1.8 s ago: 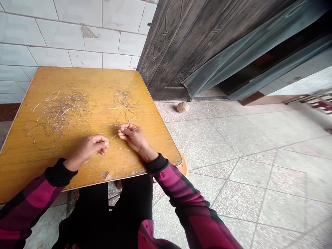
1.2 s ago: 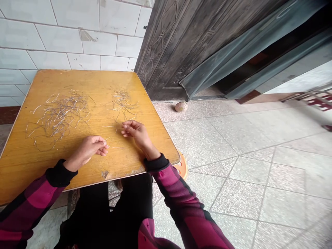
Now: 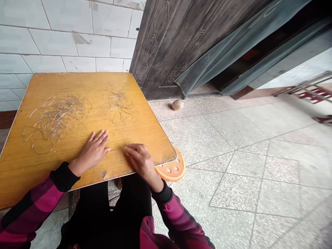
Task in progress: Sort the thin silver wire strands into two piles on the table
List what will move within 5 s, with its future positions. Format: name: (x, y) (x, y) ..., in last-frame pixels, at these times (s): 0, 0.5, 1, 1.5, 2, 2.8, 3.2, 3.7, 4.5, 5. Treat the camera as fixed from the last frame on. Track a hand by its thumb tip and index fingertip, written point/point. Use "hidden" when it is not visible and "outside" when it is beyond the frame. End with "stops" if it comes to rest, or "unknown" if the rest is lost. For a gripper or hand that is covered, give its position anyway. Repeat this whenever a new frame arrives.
thin silver wire strand: (115, 149) (115, 148) (110, 148) (110, 148) (109, 148) (110, 158) (123, 117) (120, 114) hidden hidden
thin silver wire strand: hidden hidden hidden hidden hidden hidden hidden (69, 127) (101, 145) (109, 147)
left hand: (108, 147)/(110, 137) (109, 147)/(111, 137) (94, 134)/(95, 126) (59, 170)/(60, 162) (50, 169)/(53, 162) (70, 129)/(73, 132) (68, 127)/(71, 130) (67, 124)/(65, 123) (96, 143)/(97, 147) (103, 158)/(104, 155)
right hand: (130, 153)/(124, 148) (126, 153)/(121, 148) (127, 152)/(123, 148) (126, 149)/(126, 151) (124, 147)/(126, 149) (124, 147)/(124, 151) (135, 120)/(132, 118) (129, 121)/(124, 118) (113, 145)/(109, 146) (116, 145)/(117, 147)

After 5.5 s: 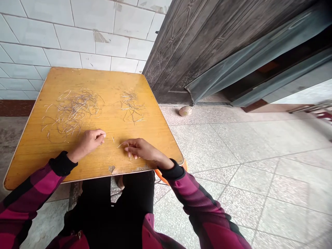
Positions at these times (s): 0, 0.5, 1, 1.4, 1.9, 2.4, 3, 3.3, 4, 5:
thin silver wire strand: (117, 145) (117, 149) (111, 142) (114, 138) (118, 142) (120, 144) (110, 139) (111, 138) (110, 140) (121, 139)
left hand: (104, 135)/(105, 138) (104, 136)/(104, 140) (108, 136)/(108, 139) (102, 127)/(104, 126) (109, 141)/(116, 139) (109, 139)/(110, 138) (107, 138)/(110, 140) (109, 140)/(111, 142) (97, 142)/(98, 148) (112, 151)/(118, 143)
right hand: (126, 148)/(121, 146) (122, 148)/(120, 147) (115, 144)/(110, 142) (122, 141)/(123, 144) (122, 147)/(121, 149) (123, 141)/(123, 144) (113, 141)/(115, 142) (118, 140)/(112, 138) (121, 141)/(116, 141) (127, 138)/(125, 139)

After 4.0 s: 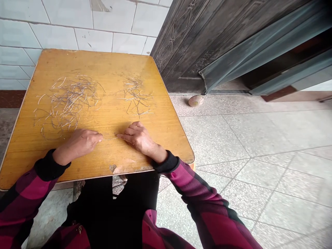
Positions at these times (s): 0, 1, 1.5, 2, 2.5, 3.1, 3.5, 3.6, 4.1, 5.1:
thin silver wire strand: (110, 136) (123, 135) (126, 138) (124, 137) (124, 136) (128, 135) (126, 138) (125, 138) (122, 144) (120, 141)
left hand: (95, 138)/(96, 145) (112, 148)/(120, 139) (115, 146)/(122, 139) (115, 146)/(123, 138) (116, 145)/(122, 137) (117, 144)/(122, 139) (112, 142)/(121, 136) (113, 142)/(121, 136) (115, 142)/(120, 139) (106, 131)/(115, 121)
right hand: (122, 137)/(117, 136) (130, 134)/(127, 134) (132, 135)/(131, 136) (127, 136)/(129, 139) (128, 135)/(129, 138) (134, 135)/(131, 135) (133, 143)/(127, 137) (131, 145)/(126, 138) (126, 154)/(117, 147) (125, 155)/(123, 144)

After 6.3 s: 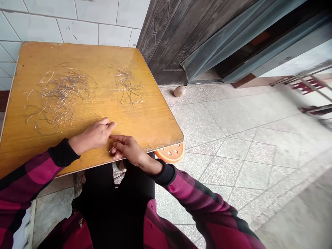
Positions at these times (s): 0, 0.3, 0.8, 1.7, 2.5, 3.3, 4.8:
thin silver wire strand: (110, 142) (110, 142) (110, 144) (110, 136) (111, 133) stops
left hand: (109, 131)/(114, 128) (109, 131)/(113, 128) (110, 135)/(114, 129) (98, 140)/(110, 135) (102, 149)/(112, 144) (100, 150)/(112, 144) (115, 146)/(115, 146)
right hand: (112, 144)/(108, 136) (111, 145)/(108, 140) (112, 146)/(112, 145) (113, 147)/(112, 145) (113, 149)/(113, 143) (122, 134)/(121, 137) (110, 128)/(109, 129)

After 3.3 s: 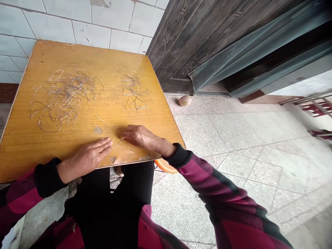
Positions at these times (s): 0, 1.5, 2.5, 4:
thin silver wire strand: (115, 133) (114, 136) (114, 136) (116, 144)
left hand: (100, 152)/(113, 148) (115, 150)/(116, 149) (110, 150)/(116, 148) (114, 140)/(111, 144)
right hand: (123, 138)/(123, 141) (112, 131)/(111, 131) (115, 128)/(111, 129) (121, 145)/(119, 147)

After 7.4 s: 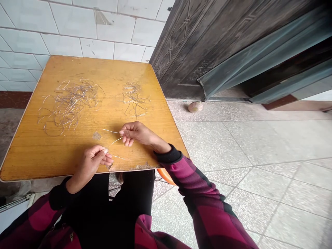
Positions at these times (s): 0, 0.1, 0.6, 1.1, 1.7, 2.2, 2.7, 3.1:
thin silver wire strand: (117, 137) (118, 139) (115, 136) (116, 140) (120, 145) (121, 148) (120, 144) (121, 144)
left hand: (110, 149)/(108, 154) (109, 149)/(108, 154) (113, 149)/(110, 154) (111, 142)/(114, 133) (113, 145)/(114, 134) (111, 145)/(118, 139) stops
right hand: (118, 133)/(122, 136) (118, 133)/(123, 137) (122, 133)/(114, 134) (120, 131)/(117, 132) (125, 150)/(125, 144) (127, 145)/(123, 143) (125, 145)/(121, 133) (128, 151)/(127, 136)

